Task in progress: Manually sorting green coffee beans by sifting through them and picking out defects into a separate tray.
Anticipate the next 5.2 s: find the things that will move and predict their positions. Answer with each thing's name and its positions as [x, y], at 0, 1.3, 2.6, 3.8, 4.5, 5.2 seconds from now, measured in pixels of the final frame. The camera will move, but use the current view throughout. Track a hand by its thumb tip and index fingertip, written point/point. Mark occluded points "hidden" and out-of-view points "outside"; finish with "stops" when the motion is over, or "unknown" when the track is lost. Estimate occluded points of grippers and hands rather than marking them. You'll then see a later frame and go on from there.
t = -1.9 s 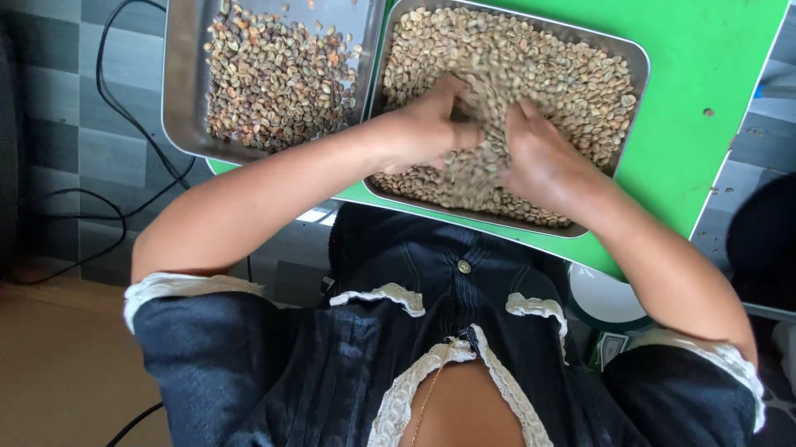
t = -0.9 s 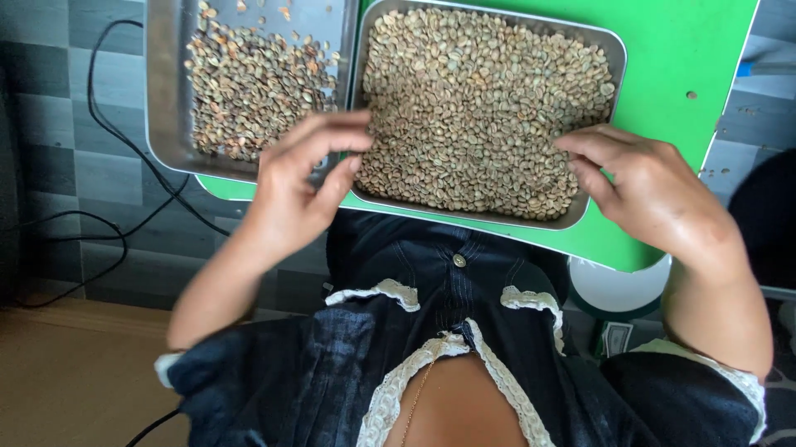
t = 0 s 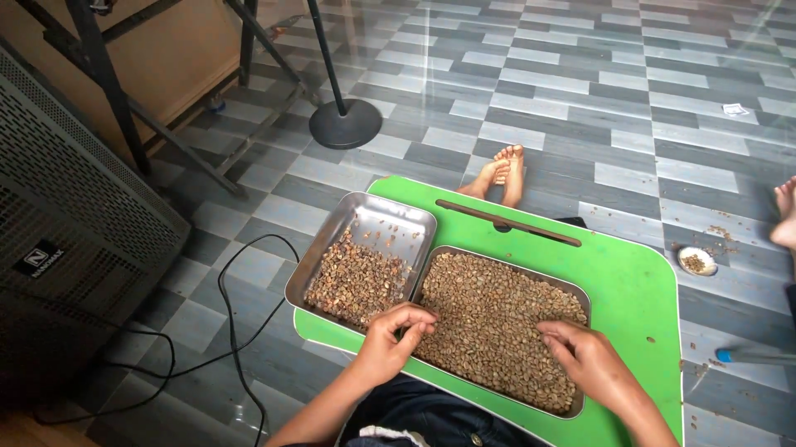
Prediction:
pile of pale green coffee beans: [498, 325] [514, 324] stops
left hand: [424, 329]/[434, 323] [443, 365]/[458, 373] [435, 363]/[439, 365] [441, 361]/[447, 362] [424, 319]/[431, 307] [506, 304]/[518, 296]
right hand: [549, 345]/[541, 329] [492, 354]/[463, 324] [556, 346]/[552, 337] [402, 260]/[398, 269] [580, 346]/[564, 335] [624, 337]/[623, 331]

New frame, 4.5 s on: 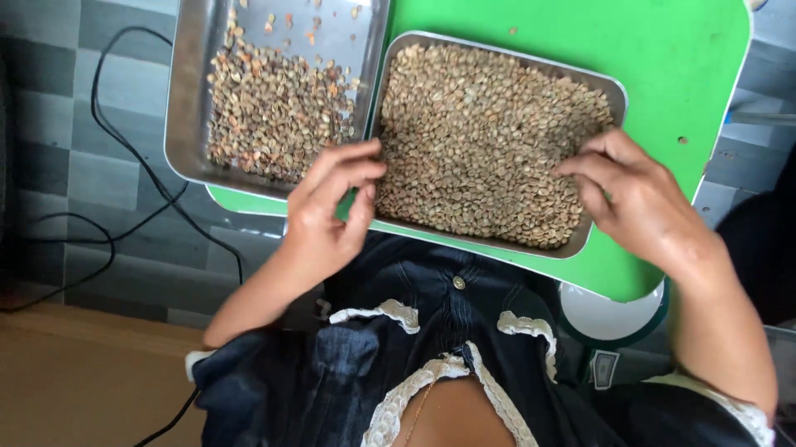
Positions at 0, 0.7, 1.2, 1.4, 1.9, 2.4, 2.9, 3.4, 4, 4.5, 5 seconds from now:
left hand: [370, 187]/[379, 169] [485, 131]/[502, 116] [398, 174]/[413, 149] [379, 191]/[392, 184] [392, 211]/[402, 217] [396, 218]/[403, 219] [400, 215]/[406, 216] [400, 213]/[405, 214] [404, 216]/[410, 214] [397, 214]/[404, 216] [400, 214]/[411, 217]
right hand: [581, 180]/[562, 169] [636, 156]/[638, 149] [623, 168]/[622, 148] [610, 142]/[604, 128] [634, 157]/[622, 153] [501, 122]/[498, 116] [548, 130]/[534, 111] [407, 109]/[400, 100] [397, 94]/[399, 93] [321, 80]/[284, 47] [510, 189]/[508, 187]

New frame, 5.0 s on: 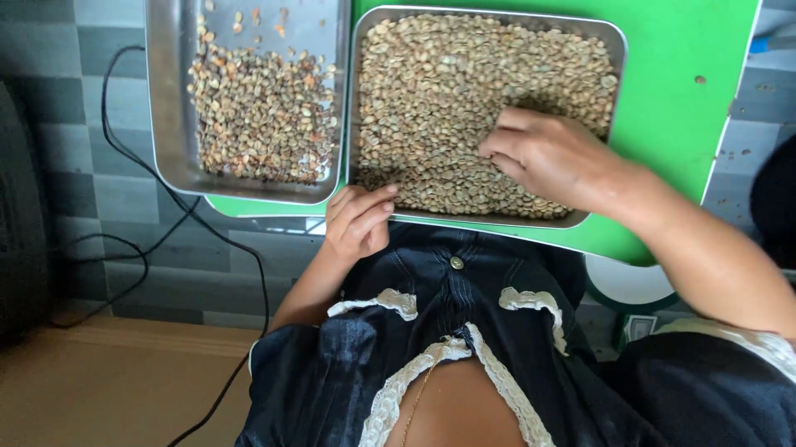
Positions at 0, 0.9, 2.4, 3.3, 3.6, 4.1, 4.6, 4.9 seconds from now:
left hand: [383, 202]/[395, 204] [377, 194]/[377, 123] [388, 183]/[386, 188] [403, 206]/[396, 208] [402, 206]/[393, 209] [401, 205]/[394, 208] [400, 220]/[393, 214] [402, 207]/[392, 211]
right hand: [500, 158]/[498, 156] [580, 168]/[581, 123] [526, 183]/[482, 178] [555, 125]/[536, 114] [526, 112]/[516, 112] [564, 108]/[548, 110] [515, 146]/[512, 137] [462, 92]/[465, 111]

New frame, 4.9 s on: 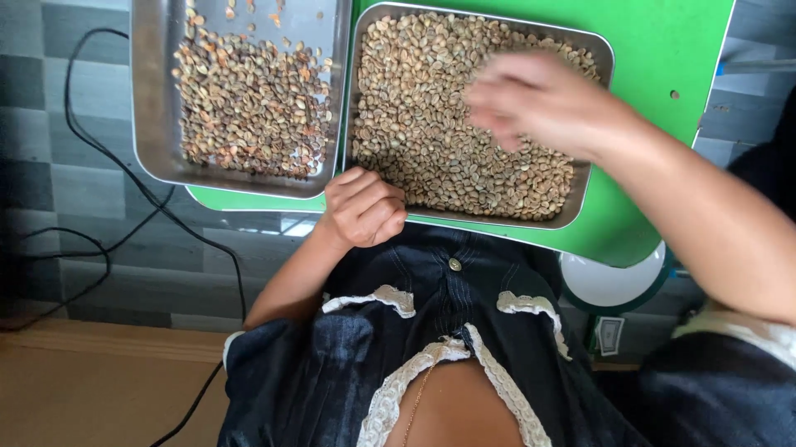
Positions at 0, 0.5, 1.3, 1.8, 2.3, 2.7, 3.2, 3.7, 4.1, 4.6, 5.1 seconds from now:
left hand: [407, 205]/[395, 209] [412, 206]/[398, 210] [403, 221]/[395, 223] [403, 219]/[397, 217] [398, 219]/[392, 217] [392, 227]/[396, 220] [396, 229]/[397, 223] [397, 230]/[397, 224] [399, 231]/[397, 226] [404, 221]/[398, 217] [403, 220]/[396, 217]
right hand: [475, 95]/[476, 113] [495, 133]/[477, 132] [572, 176]/[562, 162] [488, 173]/[478, 163] [574, 209]/[554, 193] [531, 190]/[526, 185] [531, 206]/[525, 192] [526, 201]/[526, 195] [535, 194]/[534, 199] [485, 142]/[484, 138] [523, 217]/[499, 215]

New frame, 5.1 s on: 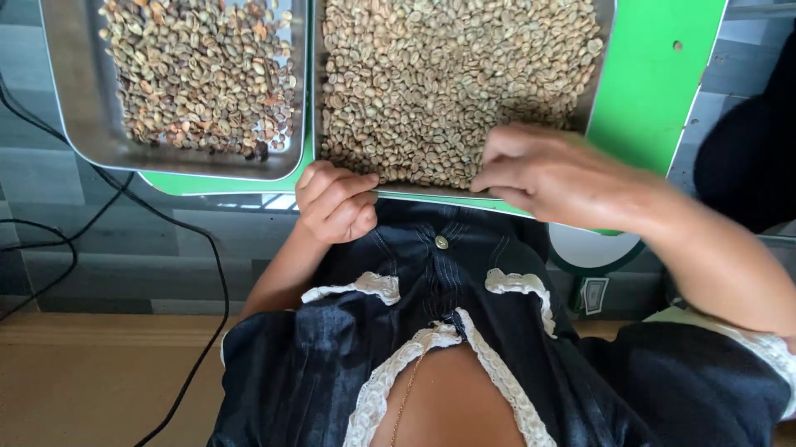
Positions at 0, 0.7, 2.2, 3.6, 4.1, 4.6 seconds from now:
right hand: [505, 191]/[481, 190] [488, 181]/[490, 176] [423, 128]/[381, 81] [552, 122]/[535, 100] [500, 25]/[479, 36] [507, 18]/[513, 9]

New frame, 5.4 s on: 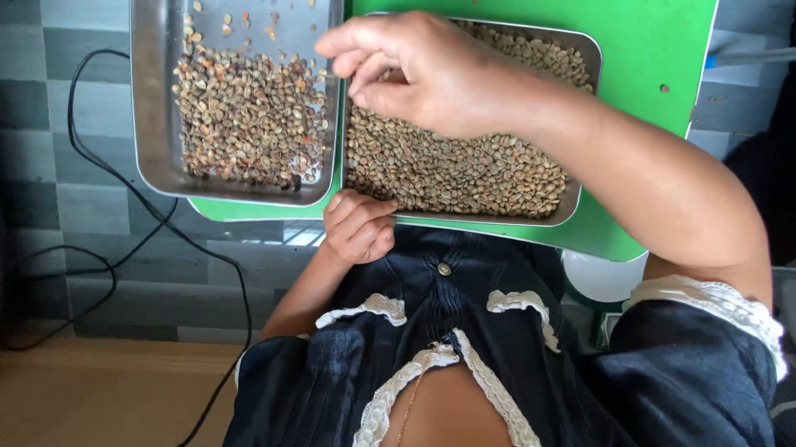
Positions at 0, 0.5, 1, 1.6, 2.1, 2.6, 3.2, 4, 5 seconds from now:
left hand: [396, 222]/[390, 219] [394, 225]/[389, 223] [390, 234]/[387, 228] [394, 225]/[387, 225] [369, 192]/[366, 160] [340, 92]/[342, 96] [299, 133]/[311, 126] [471, 118]/[472, 84] [402, 132]/[419, 145]
right hand: [368, 97]/[327, 47] [546, 150]/[537, 140] [511, 151]/[517, 147] [492, 110]/[489, 114] [337, 80]/[316, 30] [548, 176]/[538, 132] [560, 206]/[549, 171] [495, 151]/[481, 73] [484, 194]/[444, 177]

